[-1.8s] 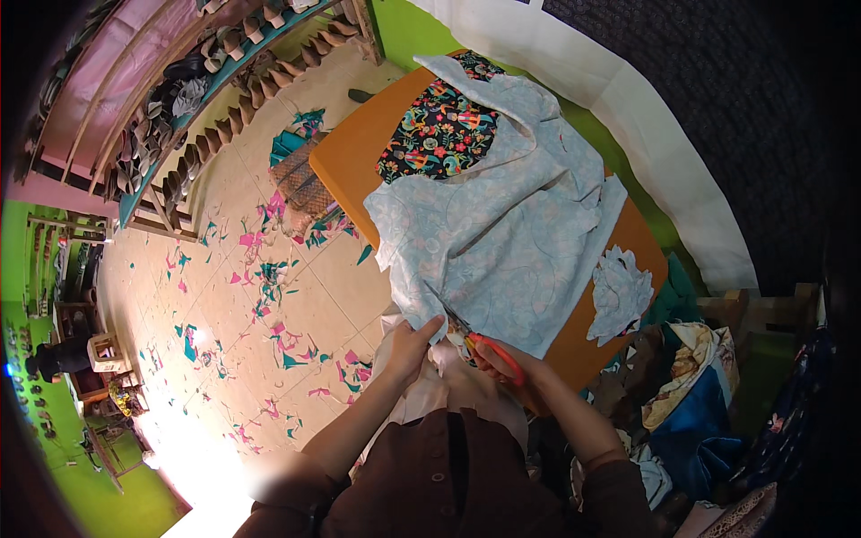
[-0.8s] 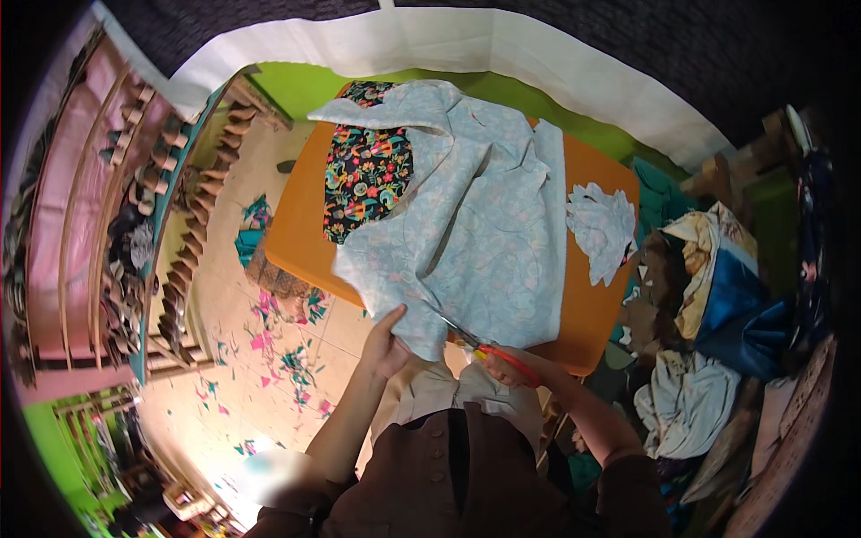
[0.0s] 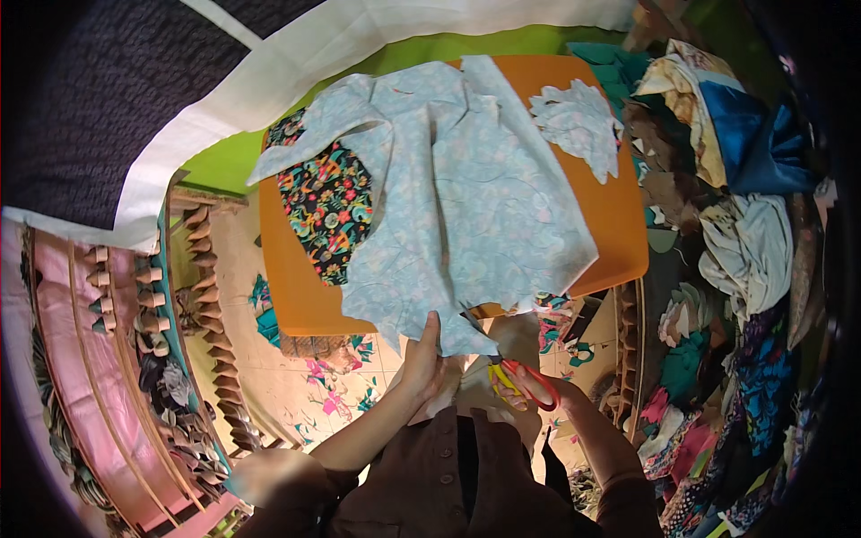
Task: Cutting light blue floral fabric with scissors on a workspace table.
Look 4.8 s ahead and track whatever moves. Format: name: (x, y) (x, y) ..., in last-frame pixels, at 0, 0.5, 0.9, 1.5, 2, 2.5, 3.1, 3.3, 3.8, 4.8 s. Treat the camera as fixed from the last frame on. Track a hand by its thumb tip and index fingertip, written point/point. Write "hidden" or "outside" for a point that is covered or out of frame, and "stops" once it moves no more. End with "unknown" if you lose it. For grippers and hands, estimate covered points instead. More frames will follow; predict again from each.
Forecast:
scissors with red and yellow handles: (500, 366) (483, 363) (480, 365) (473, 367) (465, 363) (455, 356) (456, 352) (457, 343) (461, 340) (473, 334)
left hand: (435, 317)/(439, 310) (434, 319)/(427, 314) (433, 316)/(430, 313) (432, 316)/(423, 303) (428, 316)/(420, 303) (424, 320)/(414, 303) (419, 320)/(411, 305) (411, 329)/(404, 316) (404, 300)/(385, 269) (439, 302)/(436, 280)
right hand: (521, 365)/(497, 386) (483, 356)/(463, 374) (485, 354)/(462, 376) (480, 355)/(459, 375) (473, 349)/(452, 373) (469, 338)/(444, 371) (465, 342)/(455, 371) (451, 355)/(456, 366) (455, 360)/(460, 359) (476, 344)/(474, 357)

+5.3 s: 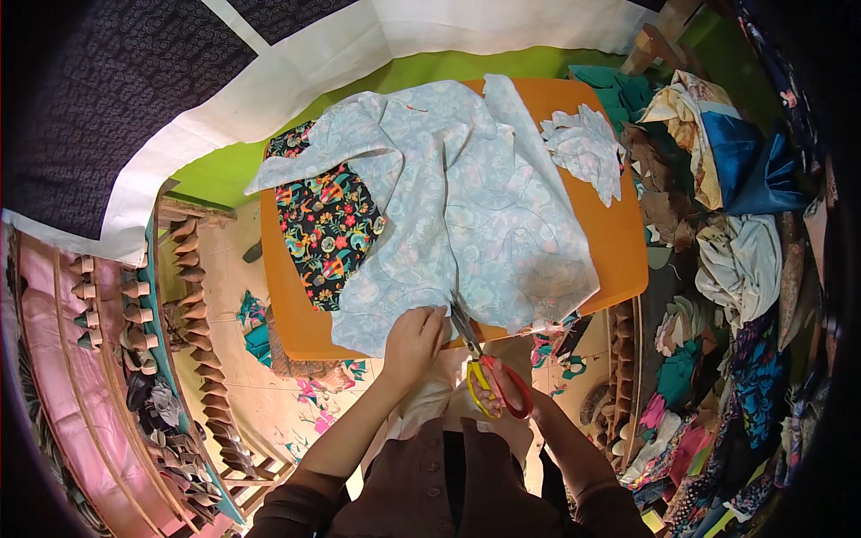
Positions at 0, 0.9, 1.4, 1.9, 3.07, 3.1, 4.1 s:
scissors with red and yellow handles: (479, 356) (473, 354) (474, 354) (478, 355) (465, 341) (466, 341) (467, 329)
large light blue floral fabric: (441, 213) (440, 217) (441, 218) (442, 220) (426, 226) (427, 225) (440, 202)
left hand: (439, 326)/(443, 309) (440, 337)/(442, 324) (434, 346)/(432, 334) (441, 325)/(434, 311) (434, 335)/(434, 324) unknown
right hand: (495, 355)/(475, 384) (489, 354)/(476, 381) (487, 357)/(482, 384) (487, 361)/(482, 385) (475, 340)/(472, 371) (475, 341)/(472, 372) (471, 328)/(470, 357)

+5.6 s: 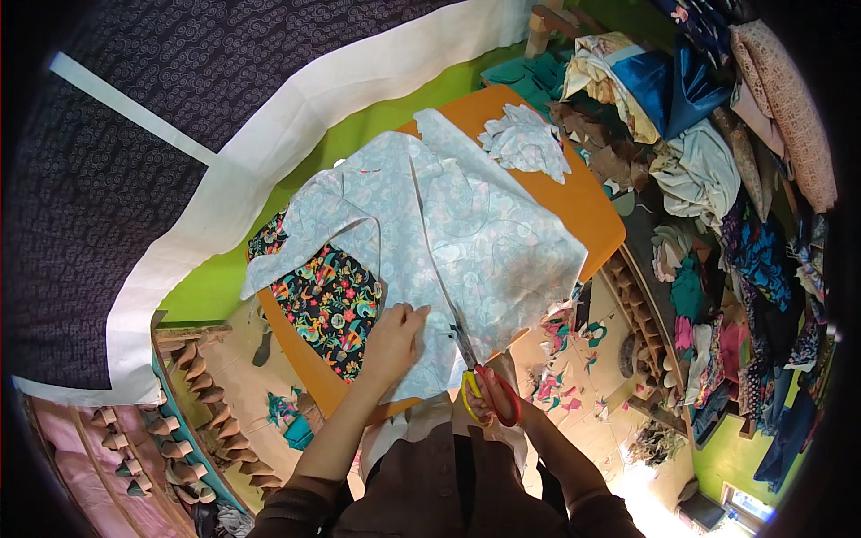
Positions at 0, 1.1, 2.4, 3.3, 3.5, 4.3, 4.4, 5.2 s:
scissors with red and yellow handles: (475, 369) (458, 370) (448, 361) (448, 357) (444, 361) (442, 363) (442, 363) (440, 356)
left hand: (413, 332)/(425, 311) (439, 338)/(435, 331) (430, 348)/(429, 339) (432, 309)/(433, 311) (426, 306)/(429, 312) (414, 313)/(416, 321) (414, 313)/(416, 320) (413, 320)/(414, 325)
right hand: (488, 364)/(475, 392) (463, 375)/(452, 395) (466, 361)/(438, 386) (453, 361)/(441, 385) (445, 367)/(437, 384) (446, 365)/(436, 392) (446, 365)/(437, 393) (460, 349)/(435, 382)

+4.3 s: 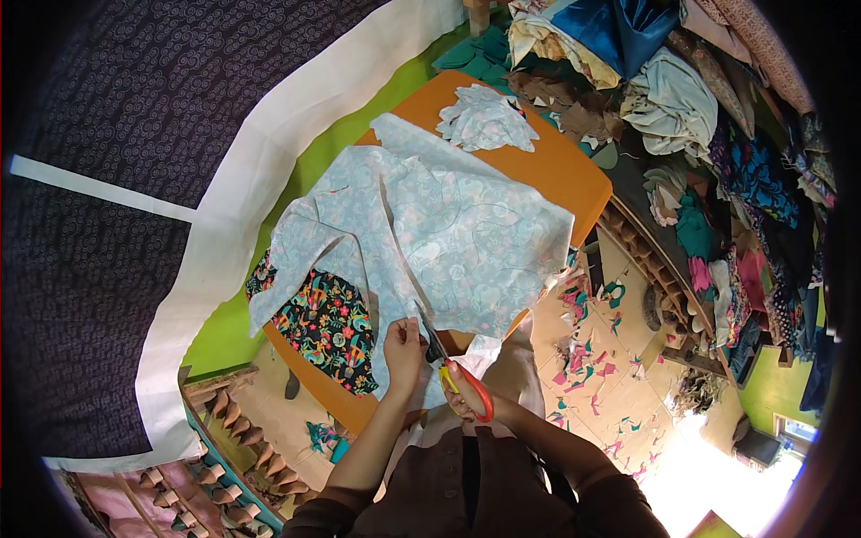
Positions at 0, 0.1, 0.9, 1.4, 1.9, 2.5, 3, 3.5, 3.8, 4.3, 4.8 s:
scissors with red and yellow handles: (448, 362) (448, 363) (444, 356) (447, 351) (445, 356) (448, 367) (441, 358) (435, 358) (427, 353) (427, 349) (422, 354)
left hand: (412, 318)/(416, 325) (412, 318)/(417, 324) (412, 325)/(415, 330) (407, 330)/(410, 337) (403, 336)/(406, 343) (398, 309)/(404, 321) (407, 317)/(406, 322) (404, 320)/(405, 328) (402, 323)/(404, 331) (404, 327)/(402, 333) (394, 329)/(392, 337)
right hand: (452, 364)/(449, 392) (452, 364)/(450, 392) (462, 345)/(445, 382) (464, 345)/(450, 379) (449, 360)/(456, 383) (453, 362)/(449, 391) (459, 351)/(441, 389) (454, 347)/(433, 387) (451, 341)/(424, 382) (452, 333)/(423, 377) (448, 340)/(417, 387)

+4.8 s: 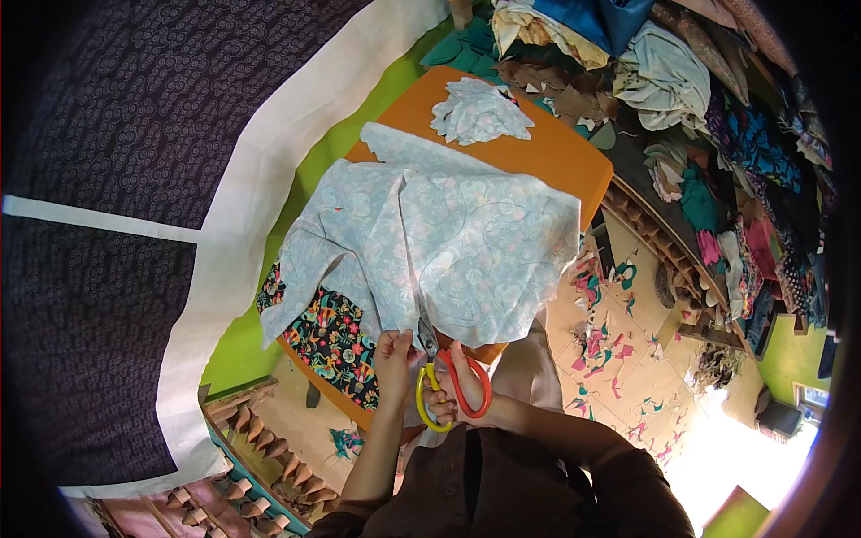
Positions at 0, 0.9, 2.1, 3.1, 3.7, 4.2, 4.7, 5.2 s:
scissors with red and yellow handles: (437, 355) (434, 349) (452, 348) (445, 348) (437, 343) (441, 339) (433, 337) (462, 351)
left hand: (407, 331)/(406, 340) (406, 333)/(402, 343) (419, 312)/(415, 280) (408, 306)/(406, 298) (412, 311)/(413, 304) (412, 313)/(413, 305) (409, 320)/(407, 312) (395, 314)/(393, 308)
right hand: (462, 339)/(434, 388) (458, 327)/(437, 374) (472, 333)/(448, 377) (466, 338)/(439, 386) (460, 328)/(435, 376) (474, 320)/(440, 373) (460, 319)/(434, 369) (489, 330)/(473, 384)

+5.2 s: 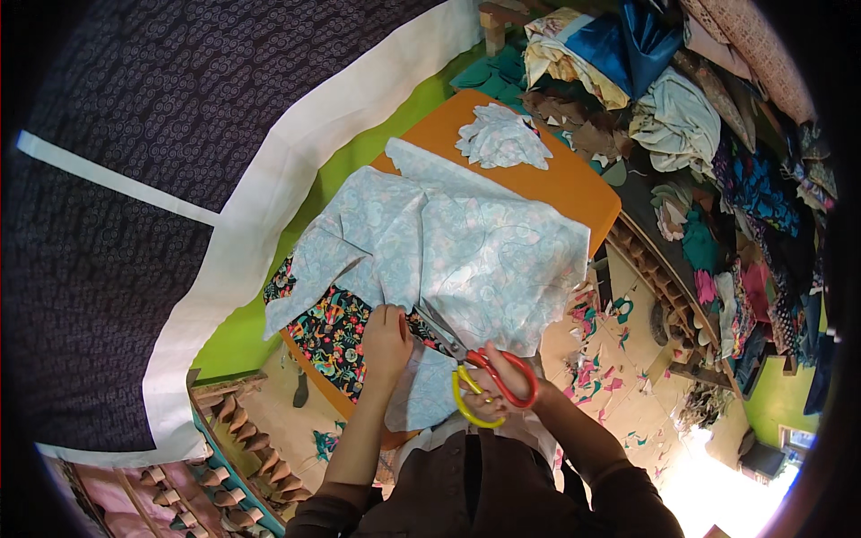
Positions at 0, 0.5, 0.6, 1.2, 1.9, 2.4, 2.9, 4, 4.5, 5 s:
scissors with red and yellow handles: (465, 358) (544, 247) (547, 224) (529, 185) (590, 136) (587, 153) (551, 166) (523, 321) (490, 312) (488, 315)
large light blue floral fabric: (421, 260) (418, 258) (418, 258) (426, 260) (447, 250) (442, 253) (439, 232) (438, 232) (446, 229) (446, 229)
left hand: (402, 318)/(401, 312) (429, 316)/(430, 296) (435, 311)/(433, 290) (435, 275)/(430, 279) (492, 259)/(482, 241) (460, 272)/(452, 261) (465, 217)/(462, 215) (462, 275)/(459, 268) (463, 274)/(461, 268) (466, 272)/(464, 262)
right hand: (493, 339)/(472, 390) (539, 250)/(531, 270) (534, 233)/(538, 248) (528, 220)/(542, 200) (586, 168)/(588, 155) (587, 175)/(589, 162) (552, 188)/(554, 171) (524, 333)/(522, 339) (495, 308)/(482, 336) (490, 312)/(485, 344)

